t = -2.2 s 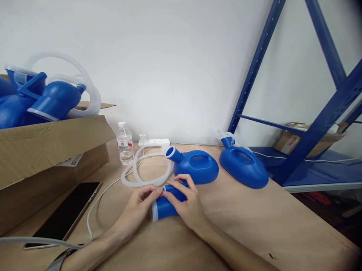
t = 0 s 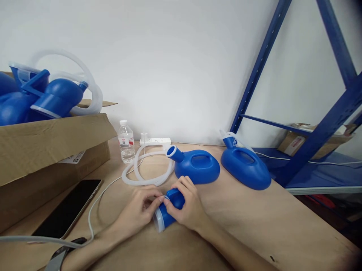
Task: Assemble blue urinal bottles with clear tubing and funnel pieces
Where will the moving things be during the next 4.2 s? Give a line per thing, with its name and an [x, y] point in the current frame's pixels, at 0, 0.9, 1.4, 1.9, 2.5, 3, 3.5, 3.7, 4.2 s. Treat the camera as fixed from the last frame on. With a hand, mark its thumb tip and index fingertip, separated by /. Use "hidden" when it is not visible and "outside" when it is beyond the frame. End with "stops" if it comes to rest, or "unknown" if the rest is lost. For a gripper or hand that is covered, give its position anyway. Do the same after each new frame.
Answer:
blue funnel piece with handle and white lid: [169, 208] [174, 200] [198, 198] [208, 129] [189, 151] [187, 158] stops
blue urinal bottle: [197, 167] [197, 167] [197, 167] [197, 167] [197, 167] [195, 178] stops
clear coiled tubing with cap: [148, 167] [148, 167] [148, 167] [148, 167] [148, 167] [148, 167] [151, 165] [152, 165] [127, 175]
left hand: [166, 195]/[166, 206] [158, 184]/[162, 186] [151, 186]/[154, 181] [153, 183]/[148, 189] [154, 191]/[156, 186] [162, 169]/[164, 159] unknown
right hand: [167, 198]/[171, 196] [175, 185]/[176, 187] [189, 174]/[193, 183] [208, 133]/[210, 137] [190, 145]/[191, 152] [192, 153]/[186, 156] [196, 155]/[189, 158] [196, 155]/[189, 159] [195, 152]/[190, 158]

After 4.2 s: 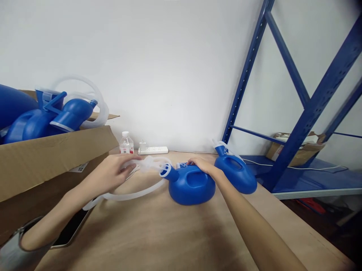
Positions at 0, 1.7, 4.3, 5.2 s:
clear coiled tubing with cap: [129, 182] [133, 191] [131, 191] [130, 190]
left hand: [136, 162]/[143, 158] [174, 182]/[169, 162] [176, 167]/[173, 169] [177, 167]/[173, 169]

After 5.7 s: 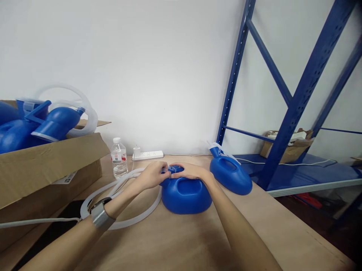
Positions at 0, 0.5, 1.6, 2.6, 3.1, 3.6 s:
blue funnel piece with handle and white lid: hidden hidden [188, 150] [168, 182] [182, 170] [182, 173]
blue urinal bottle: [187, 194] [186, 194] [188, 163] stops
clear coiled tubing with cap: [122, 199] [121, 200] [130, 193] [136, 197] [138, 198] [141, 201]
left hand: [170, 172]/[165, 175] [167, 172]/[161, 174] [148, 208]/[149, 211] unknown
right hand: [170, 177]/[168, 167] [170, 176]/[169, 166] [193, 150]/[194, 148] [182, 179]/[177, 182] [187, 176]/[189, 177] [186, 180]/[189, 178]

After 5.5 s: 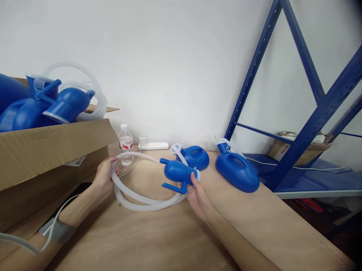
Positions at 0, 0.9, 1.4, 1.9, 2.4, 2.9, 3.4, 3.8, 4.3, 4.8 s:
blue funnel piece with handle and white lid: [178, 172] [191, 165] [187, 167] [185, 170] [180, 174] [176, 180] [176, 183] [176, 185] [175, 187] [173, 185]
clear coiled tubing with cap: [148, 183] [160, 189] [161, 187] [163, 189] [159, 190] [160, 203] [160, 203] [158, 204] [160, 210] [160, 212]
left hand: [120, 158]/[118, 158] [137, 168]/[135, 164] [130, 182]/[124, 182] [141, 184]/[139, 168] [140, 166]/[138, 160] [149, 181]/[155, 174] [149, 183]/[155, 177] [151, 185]/[157, 178] [153, 189]/[160, 183] [154, 186]/[161, 181]
right hand: [192, 170]/[186, 165] [205, 165]/[197, 161] [199, 167]/[197, 163] [193, 170]/[195, 166] [190, 171]/[193, 165] [187, 176]/[187, 170] [187, 176]/[187, 171] [186, 178]/[186, 173] [185, 180]/[186, 176] [183, 179]/[183, 175]

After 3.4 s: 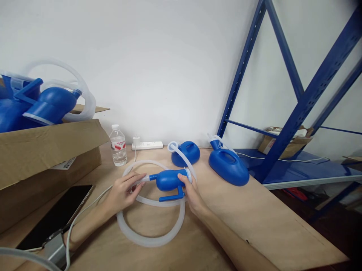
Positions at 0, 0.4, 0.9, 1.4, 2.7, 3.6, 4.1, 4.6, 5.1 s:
blue funnel piece with handle and white lid: [170, 181] [170, 183] [169, 184] [167, 183] [179, 169] [179, 170] [180, 170] [179, 171] [175, 175]
clear coiled tubing with cap: [153, 202] [151, 203] [153, 208] [154, 210] [160, 188] [160, 191] [160, 191] [158, 191] [155, 200]
left hand: [142, 182]/[148, 176] [144, 184]/[150, 177] [146, 188]/[153, 182] [147, 185]/[154, 179] [131, 168]/[136, 171] [134, 171]/[136, 167] [137, 170]/[140, 178] [134, 165]/[131, 178] [140, 172]/[138, 174]
right hand: [179, 174]/[180, 169] [179, 176]/[179, 170] [178, 177]/[179, 173] [176, 177]/[176, 173] [189, 165]/[189, 163] [189, 166]/[188, 164] [190, 166]/[188, 164] [189, 166]/[188, 165] [184, 169]/[185, 167]

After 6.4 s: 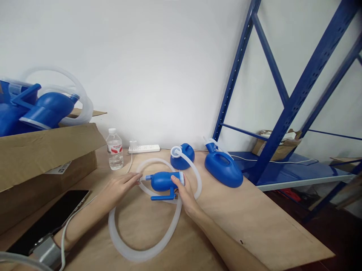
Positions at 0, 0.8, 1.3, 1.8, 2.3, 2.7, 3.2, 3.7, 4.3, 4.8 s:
left hand: [137, 183]/[141, 178] [138, 177]/[141, 174] [151, 176]/[152, 172] [149, 176]/[149, 175] [150, 176]/[149, 175] [151, 175]/[150, 176] [153, 172]/[150, 176] [154, 172]/[149, 177] [157, 173]/[152, 176] [158, 169]/[152, 172]

